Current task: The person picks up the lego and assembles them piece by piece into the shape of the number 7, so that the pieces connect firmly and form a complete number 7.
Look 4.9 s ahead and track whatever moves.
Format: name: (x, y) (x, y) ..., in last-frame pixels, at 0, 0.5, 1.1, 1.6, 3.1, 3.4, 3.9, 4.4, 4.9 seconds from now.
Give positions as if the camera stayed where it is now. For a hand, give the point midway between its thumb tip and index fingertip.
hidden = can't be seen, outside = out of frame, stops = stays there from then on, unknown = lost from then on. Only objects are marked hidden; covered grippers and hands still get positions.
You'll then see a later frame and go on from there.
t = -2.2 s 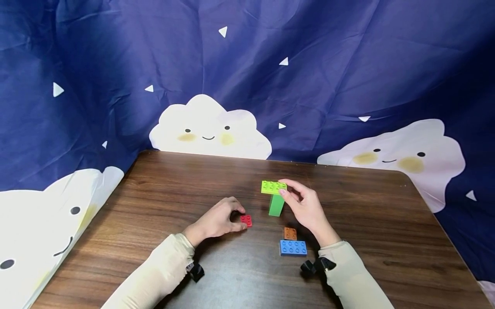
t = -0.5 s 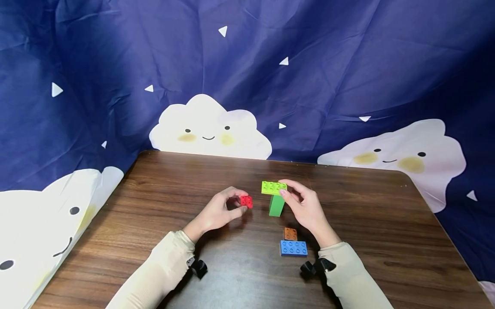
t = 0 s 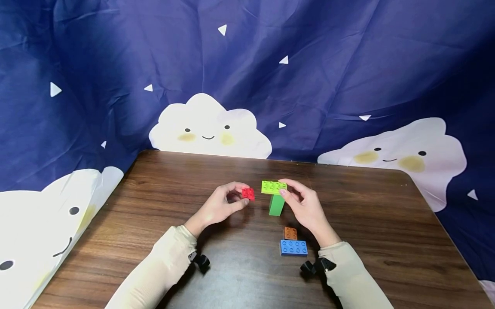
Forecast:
small red lego brick: (248, 194) (252, 188) (255, 186) stops
left hand: (255, 196) (258, 190) (262, 187) (265, 188) (268, 189) stops

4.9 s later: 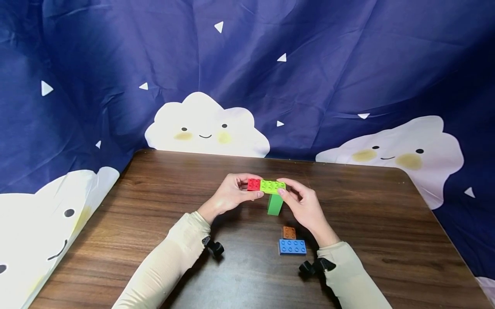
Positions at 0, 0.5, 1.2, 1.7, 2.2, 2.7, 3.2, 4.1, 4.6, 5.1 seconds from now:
long blue lego brick: (292, 246) (292, 246) (292, 246) (292, 246) (292, 246) (292, 246) (292, 246) (293, 247) (291, 232) (282, 208)
right hand: (284, 186) (286, 185) (297, 193) (304, 210) (307, 229) (306, 242) (304, 245) (306, 246) (305, 232) (298, 208)

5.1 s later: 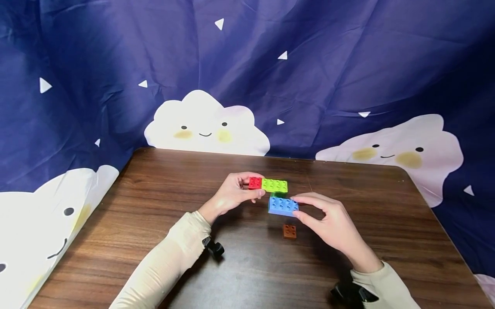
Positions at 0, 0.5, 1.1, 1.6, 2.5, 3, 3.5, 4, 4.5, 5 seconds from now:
long blue lego brick: (283, 206) (273, 185) (265, 180) stops
green lego column with lime brick top: (276, 191) (276, 201) stops
right hand: (298, 207) (287, 187) (279, 180) (274, 180) stops

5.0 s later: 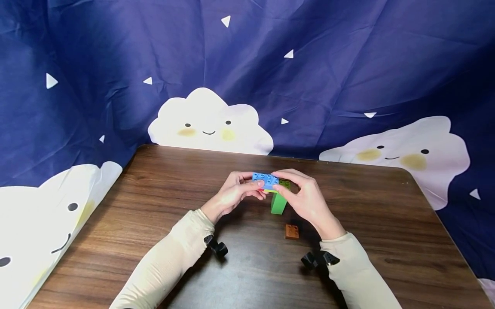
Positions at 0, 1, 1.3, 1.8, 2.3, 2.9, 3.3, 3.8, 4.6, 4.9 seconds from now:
small orange lego brick: (292, 231) (292, 231) (292, 231) (292, 231) (292, 231) (292, 231) (292, 229) (294, 221) (298, 198) (297, 189)
right hand: (278, 180) (287, 182) (296, 188) (302, 203) (301, 221) (298, 230) (298, 227) (301, 219) (307, 197) (306, 188)

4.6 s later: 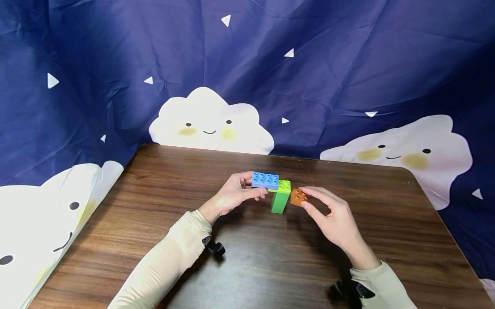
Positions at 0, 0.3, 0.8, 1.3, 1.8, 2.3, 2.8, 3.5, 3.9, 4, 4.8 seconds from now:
small orange lego brick: (299, 197) (297, 188) (291, 184) (288, 184) (287, 182) (286, 183) (287, 184) (288, 183) (287, 184) (287, 184) (287, 179)
left hand: (272, 187) (272, 187) (273, 187) (274, 188) (274, 189) (274, 188) (274, 189) (263, 183) stops
right hand: (308, 196) (306, 188) (299, 184) (295, 184) (294, 180) (293, 181) (293, 183) (298, 182) (299, 189) (299, 189) (300, 184)

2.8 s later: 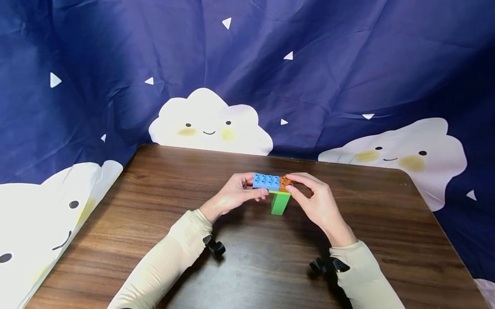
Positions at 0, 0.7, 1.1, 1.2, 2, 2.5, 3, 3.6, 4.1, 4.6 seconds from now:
small red lego brick: hidden (261, 190) (259, 189) (259, 189) (260, 185) (260, 179) (261, 179) (261, 184) (262, 192) (263, 197)
long blue lego brick: (266, 181) (266, 181) (265, 181) (266, 181) (267, 176) (267, 171) (268, 171) (267, 177) (268, 185) (268, 190)
small orange lego brick: (285, 184) (287, 183) (286, 184) (286, 184) (286, 179) (286, 174) (286, 174) (285, 180) (284, 186) (285, 191)
green lego column with lime brick top: (280, 200) (280, 200) (280, 200) (280, 200) (280, 200) (281, 196) (280, 198) (282, 205) (284, 211) (285, 215)
left hand: (273, 189) (262, 183) (260, 182) (260, 182) (260, 180) (261, 175) (261, 173) (263, 180) (264, 186) (265, 191)
right hand: (292, 183) (297, 182) (297, 189) (298, 190) (298, 185) (296, 179) (297, 179) (295, 185) (296, 191) (296, 195)

